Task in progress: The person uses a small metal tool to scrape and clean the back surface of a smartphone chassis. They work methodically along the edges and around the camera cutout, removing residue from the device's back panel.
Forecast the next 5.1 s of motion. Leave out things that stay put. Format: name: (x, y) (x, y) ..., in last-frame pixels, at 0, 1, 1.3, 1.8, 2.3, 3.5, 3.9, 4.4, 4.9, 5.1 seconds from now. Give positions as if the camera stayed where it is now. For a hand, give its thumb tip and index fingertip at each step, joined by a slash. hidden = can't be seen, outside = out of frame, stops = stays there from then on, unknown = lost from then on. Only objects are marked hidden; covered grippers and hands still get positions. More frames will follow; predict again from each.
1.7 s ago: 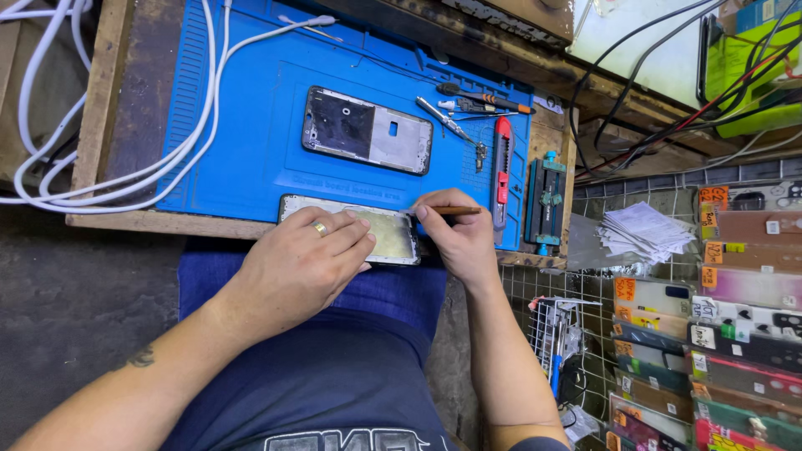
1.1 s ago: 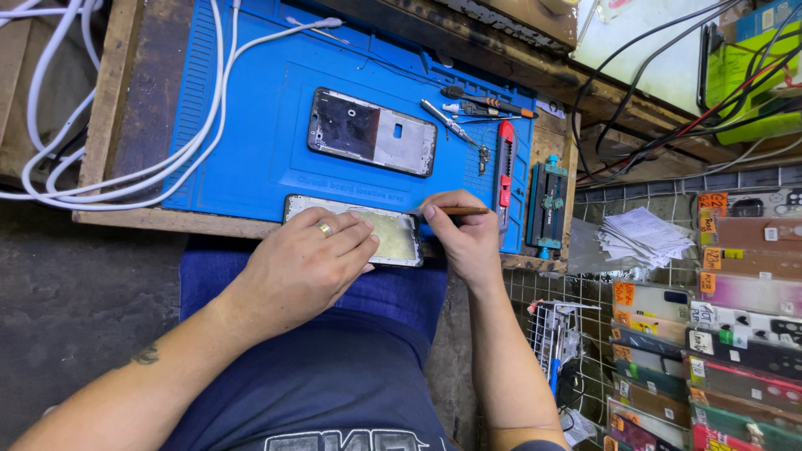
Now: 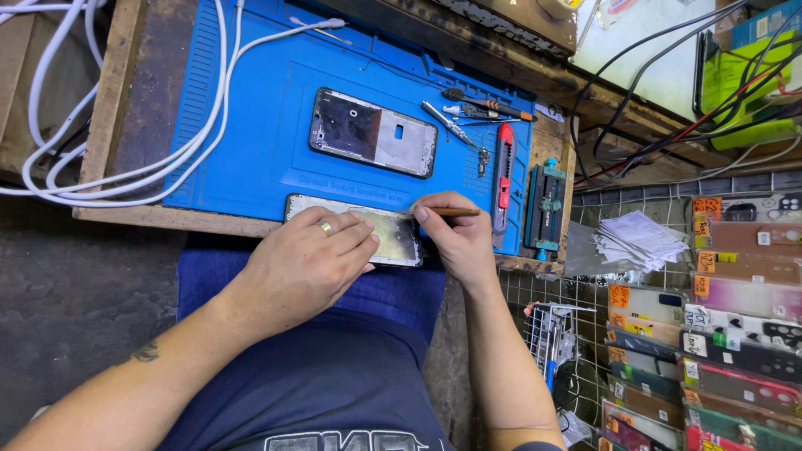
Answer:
small metal scraper with brown handle: (445, 212) (437, 233) (437, 219) (415, 194) (425, 197) (425, 200) (424, 200) (418, 195) (401, 194) (377, 187)
left hand: (364, 270)/(370, 241) (369, 261)/(365, 231) (364, 245)/(356, 225) (352, 255)/(356, 226) (356, 260)/(358, 229) (355, 259)/(356, 235) (356, 263)/(357, 232) (347, 257)/(352, 231) stops
right hand: (420, 211)/(420, 208) (418, 238)/(418, 225) (416, 216)/(418, 207) (397, 195)/(397, 192) (404, 198)/(405, 199) (404, 200)/(406, 199) (401, 200)/(403, 198) (396, 196)/(400, 193) (381, 195)/(385, 192) (353, 191)/(356, 186)

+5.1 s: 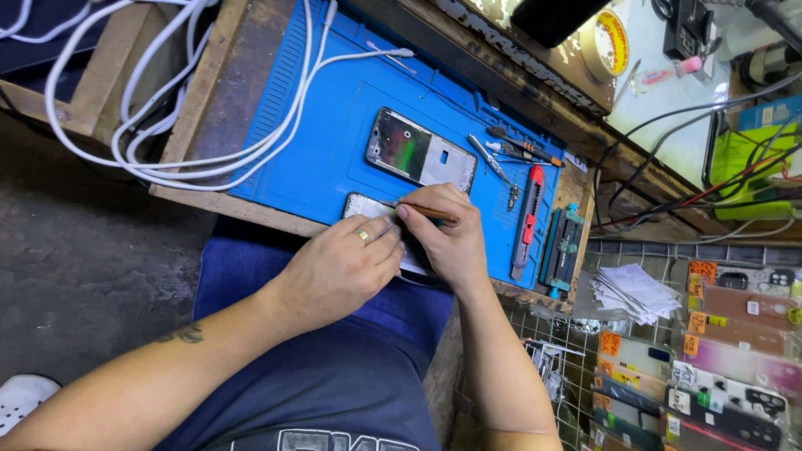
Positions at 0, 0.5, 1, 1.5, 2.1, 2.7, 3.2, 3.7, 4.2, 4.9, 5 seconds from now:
small metal scraper with brown handle: (422, 210) (412, 202) (413, 199) (411, 199) (412, 200) (409, 200) stops
right hand: (400, 210)/(403, 206) (390, 198)/(393, 198) (390, 199)/(393, 196) (386, 200)/(388, 196) (388, 199)/(390, 197) (386, 200)/(386, 195) (382, 200)/(384, 194) (386, 198)/(389, 197) (384, 197)/(383, 192) (385, 195)/(387, 191) (381, 197)/(384, 197)

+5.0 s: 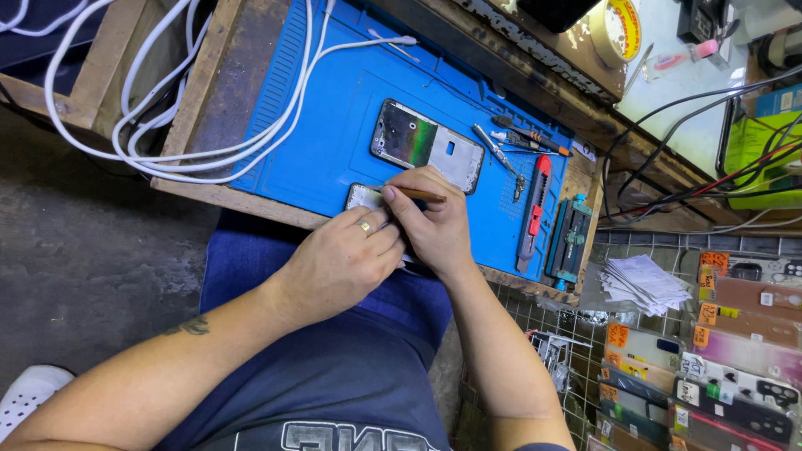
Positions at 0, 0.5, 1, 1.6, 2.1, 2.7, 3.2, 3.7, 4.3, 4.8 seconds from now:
small metal scraper with brown handle: (409, 192) (423, 186) (420, 188) (417, 194) (410, 196) (411, 214) (401, 212) (387, 204) (407, 211) (398, 206)
left hand: (395, 264)/(391, 250) (373, 236)/(381, 219) (370, 190)/(360, 194) (306, 211)/(307, 197) (356, 263)/(360, 220) (355, 260)/(355, 221) stops
right hand: (386, 190)/(389, 190) (404, 183)/(400, 180) (400, 185)/(396, 185) (393, 194)/(393, 188) (388, 194)/(389, 192) (395, 212)/(398, 203) (379, 209)/(383, 201) (365, 201)/(368, 191) (390, 209)/(392, 201) (381, 206)/(383, 200)

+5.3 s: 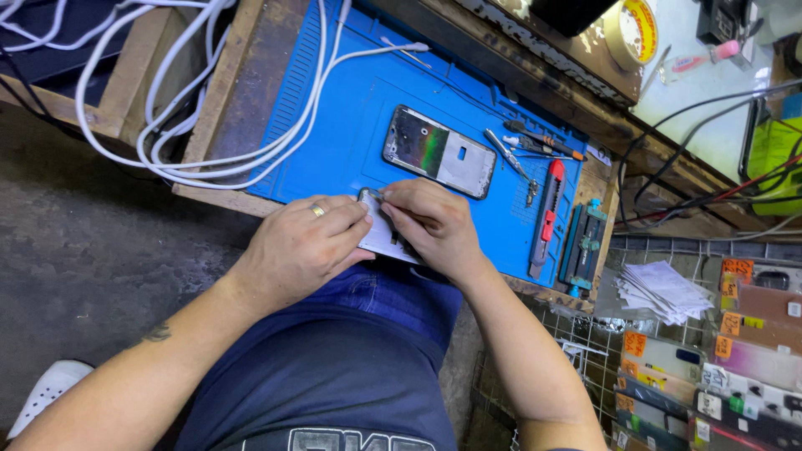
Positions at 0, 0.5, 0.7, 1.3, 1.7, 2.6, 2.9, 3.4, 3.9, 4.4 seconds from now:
small metal scraper with brown handle: (402, 209) (400, 204) (410, 204) (407, 204) (427, 194) (411, 199) (407, 200) (402, 201) (400, 199) (411, 198)
left hand: (366, 261)/(368, 224) (363, 260)/(364, 226) (362, 260)/(366, 224) (362, 259)/(365, 221) (364, 205)/(361, 203) (345, 235)/(322, 220) (360, 258)/(354, 212) stops
right hand: (386, 209)/(389, 202) (386, 207)/(383, 198) (392, 206)/(389, 198) (390, 203)/(389, 198) (408, 193)/(405, 184) (392, 204)/(390, 192) (389, 202)/(388, 193) (384, 202)/(383, 194) (384, 202)/(382, 193) (390, 199)/(388, 192)

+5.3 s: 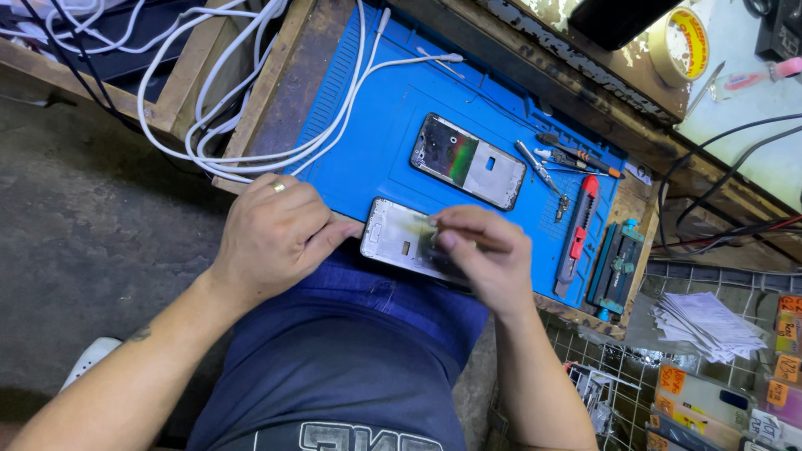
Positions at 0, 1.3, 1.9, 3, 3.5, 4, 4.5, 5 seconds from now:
silver smartphone chassis with dotted gray panel: (420, 243) (429, 239) stops
small metal scraper with brown handle: (464, 233) (404, 276) (398, 267) (395, 243) (413, 231) (545, 282) (488, 301) (445, 298)
left hand: (354, 234)/(326, 230) (372, 259)/(388, 193) (375, 257)/(386, 192) (377, 265)/(379, 192) (382, 267)/(376, 193) (377, 265)/(387, 189) (374, 268)/(386, 195) (371, 272)/(383, 198)
right hand: (445, 237)/(444, 223) (384, 279)/(384, 270) (385, 267)/(385, 255) (381, 239)/(384, 224) (396, 233)/(400, 214) (534, 273)/(544, 260) (470, 284)/(475, 279) (432, 286)/(439, 279)

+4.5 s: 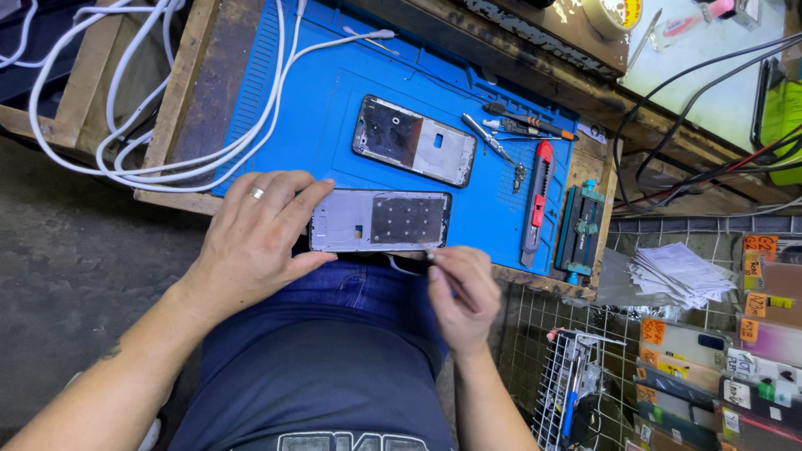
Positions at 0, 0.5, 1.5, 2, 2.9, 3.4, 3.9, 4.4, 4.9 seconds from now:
small metal scraper with brown handle: (451, 279) (407, 282) (399, 276) stops
right hand: (432, 265)/(436, 259) (393, 272)/(398, 264) (381, 264)/(384, 257) stops

